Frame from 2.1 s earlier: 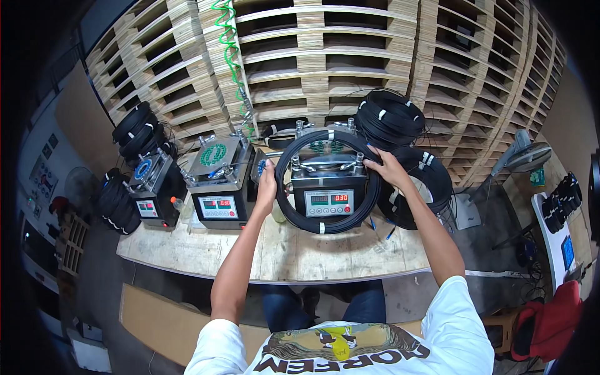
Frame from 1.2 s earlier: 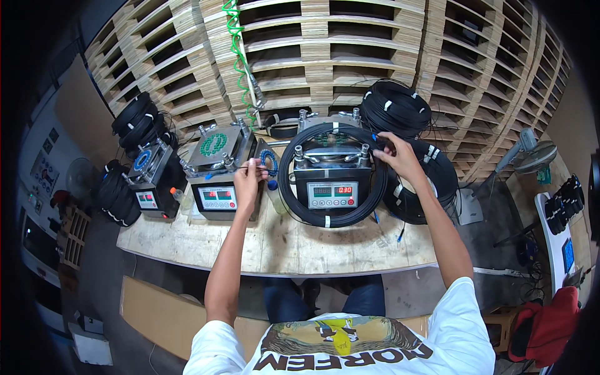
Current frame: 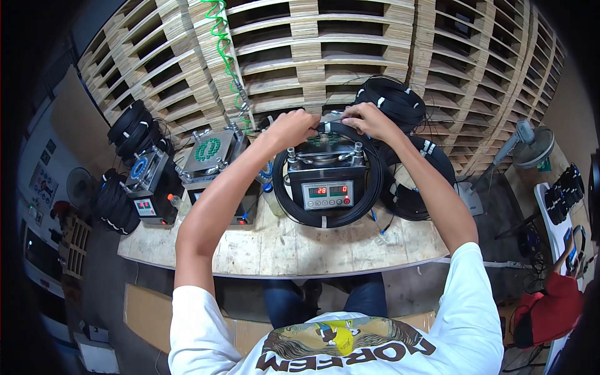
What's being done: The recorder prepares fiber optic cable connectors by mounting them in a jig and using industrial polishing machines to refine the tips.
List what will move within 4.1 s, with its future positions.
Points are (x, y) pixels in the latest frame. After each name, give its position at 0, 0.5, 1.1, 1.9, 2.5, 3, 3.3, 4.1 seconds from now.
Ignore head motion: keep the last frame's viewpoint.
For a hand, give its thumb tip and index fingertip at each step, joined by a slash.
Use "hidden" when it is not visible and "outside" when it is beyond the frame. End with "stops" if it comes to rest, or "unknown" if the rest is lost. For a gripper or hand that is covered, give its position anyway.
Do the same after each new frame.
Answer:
coiled black fiber optic cable with blue connectors: (327, 175) (330, 174) (332, 172) (331, 156) (322, 97) (330, 127) (326, 163) (325, 177)
left hand: (320, 131)/(313, 124) (317, 143)/(319, 121) (309, 136)/(305, 121) (295, 125)/(296, 91) (270, 132)/(257, 117) (280, 146)/(253, 126) (277, 170)/(284, 169) (260, 191)/(252, 185)
right hand: (347, 122)/(346, 120) (369, 149)/(370, 121) (376, 161)/(381, 148) (359, 95)/(336, 57) (380, 185)/(359, 208) (411, 120)/(398, 129) (395, 148)/(383, 152) (386, 164)/(380, 163)

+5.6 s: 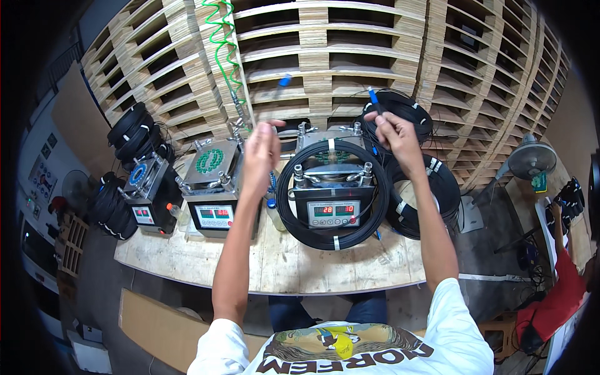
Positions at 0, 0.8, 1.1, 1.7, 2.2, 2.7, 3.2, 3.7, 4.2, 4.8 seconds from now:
left hand: (270, 124)/(283, 127) (344, 163)/(337, 140) (347, 145)/(349, 136) (350, 150)/(349, 144) (325, 135)/(326, 141) (365, 163)/(372, 153) (361, 121)/(357, 119) (207, 182)/(207, 180) (194, 214)/(194, 214) (331, 159)/(331, 138)
right hand: (380, 119)/(370, 120) (358, 132)/(339, 145) (341, 157)/(332, 169) (349, 156)/(340, 160) (357, 168)/(352, 173) (368, 173)/(361, 178) (371, 178)/(363, 183) (378, 153)/(369, 157) (369, 149)/(362, 151) (350, 145)/(344, 147)

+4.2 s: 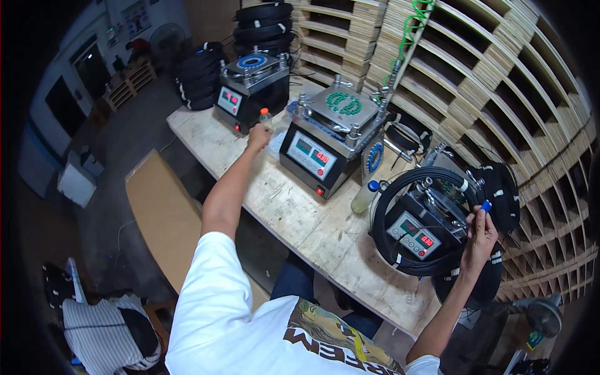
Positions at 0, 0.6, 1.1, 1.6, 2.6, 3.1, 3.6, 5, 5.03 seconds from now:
left hand: (274, 131)/(273, 131) (463, 198)/(472, 180) (460, 142)/(457, 137) (450, 150)/(452, 148) (447, 156)/(449, 154) (451, 161)/(453, 162) (451, 164)/(452, 162) (445, 166)/(444, 167) (446, 166)/(444, 168)
right hand: (485, 211)/(477, 205) (478, 196)/(471, 193) (483, 176)/(483, 168) (472, 172)/(471, 165) (456, 180)/(455, 175) (459, 180)/(461, 174) stops

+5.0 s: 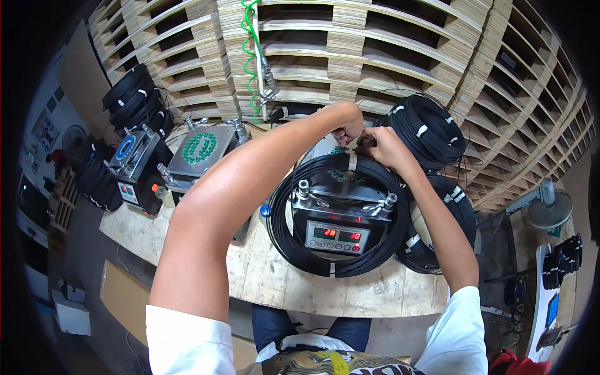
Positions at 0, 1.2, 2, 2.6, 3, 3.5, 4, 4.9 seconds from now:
left hand: (346, 143)/(344, 147) (344, 148)/(342, 140) (339, 132)/(360, 139) (339, 133)/(361, 140) (342, 133)/(362, 139) (345, 112)/(349, 128) (318, 115)/(319, 115) (306, 114)/(312, 116)
right hand: (364, 149)/(363, 141) (366, 143)/(365, 136) (382, 131)/(384, 134) (393, 125)/(389, 133) (397, 131)/(391, 134) (380, 150)/(397, 120) (384, 148)/(400, 123) (383, 148)/(399, 126)

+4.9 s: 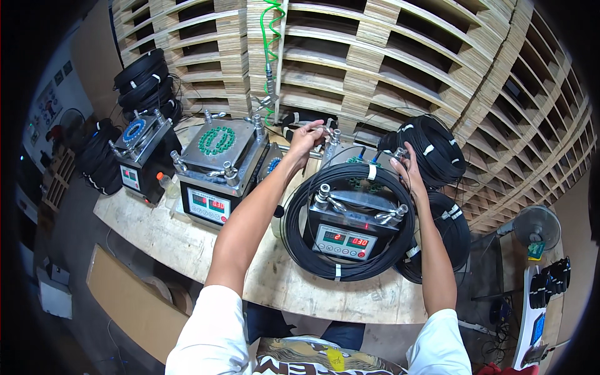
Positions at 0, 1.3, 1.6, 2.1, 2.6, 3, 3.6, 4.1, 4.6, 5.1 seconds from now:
left hand: (323, 121)/(327, 123) (308, 201)/(304, 195) (317, 203)/(312, 187) (312, 199)/(311, 196) (308, 198)/(306, 198) (308, 195)/(307, 197) (312, 193)/(308, 193) (313, 193)/(308, 193) (288, 208)/(284, 195) (296, 185)/(306, 176)
right hand: (393, 161)/(408, 142) (394, 218)/(394, 204) (389, 221)/(390, 205) (396, 227)/(404, 224) (413, 219)/(421, 217) (409, 223)/(414, 224) (381, 239)/(394, 224) (370, 248)/(351, 224) (406, 248)/(418, 236) (423, 218)/(410, 208)

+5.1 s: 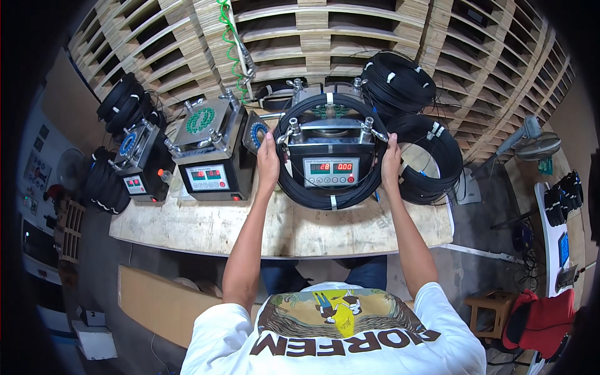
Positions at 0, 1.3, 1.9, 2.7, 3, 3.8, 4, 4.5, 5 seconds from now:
left hand: (272, 133)/(281, 126) (271, 97)/(267, 111) (292, 79)/(293, 83) (288, 71)/(300, 92) (283, 71)/(292, 90) (301, 69)/(292, 81) (304, 70)/(293, 81) (296, 67)/(284, 81) (301, 69)/(287, 82)
right hand: (399, 134)/(386, 130) (388, 105)/(386, 116) (365, 78)/(365, 87) (367, 81)/(362, 83) (362, 76)/(358, 83) (363, 75)/(360, 84) (362, 79)/(362, 85) (371, 76)/(364, 82) (367, 79)/(362, 87)

